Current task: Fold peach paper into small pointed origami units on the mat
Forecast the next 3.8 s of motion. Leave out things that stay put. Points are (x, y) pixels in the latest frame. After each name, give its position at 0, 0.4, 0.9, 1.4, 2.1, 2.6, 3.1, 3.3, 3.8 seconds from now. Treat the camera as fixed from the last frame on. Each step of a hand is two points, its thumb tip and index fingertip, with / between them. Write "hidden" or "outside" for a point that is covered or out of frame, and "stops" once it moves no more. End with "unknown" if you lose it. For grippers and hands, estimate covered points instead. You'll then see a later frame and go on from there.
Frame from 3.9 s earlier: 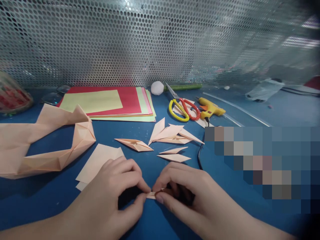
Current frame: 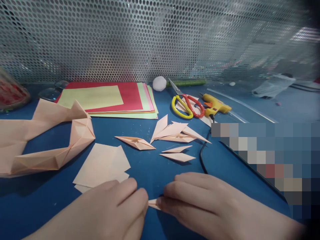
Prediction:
left hand: (129, 206)/(138, 218) (145, 202)/(141, 212) (141, 202)/(134, 217) (153, 195)/(143, 207) (146, 195)/(151, 202) (147, 198)/(154, 214) (150, 206)/(146, 220) (154, 200)/(146, 209) (151, 204)/(141, 202)
right hand: (173, 207)/(160, 214) (170, 204)/(172, 215) (166, 203)/(178, 226) (166, 200)/(164, 214) (166, 203)/(164, 215) (170, 197)/(162, 213) (163, 208)/(155, 215) (164, 196)/(153, 210) (157, 192)/(158, 209)

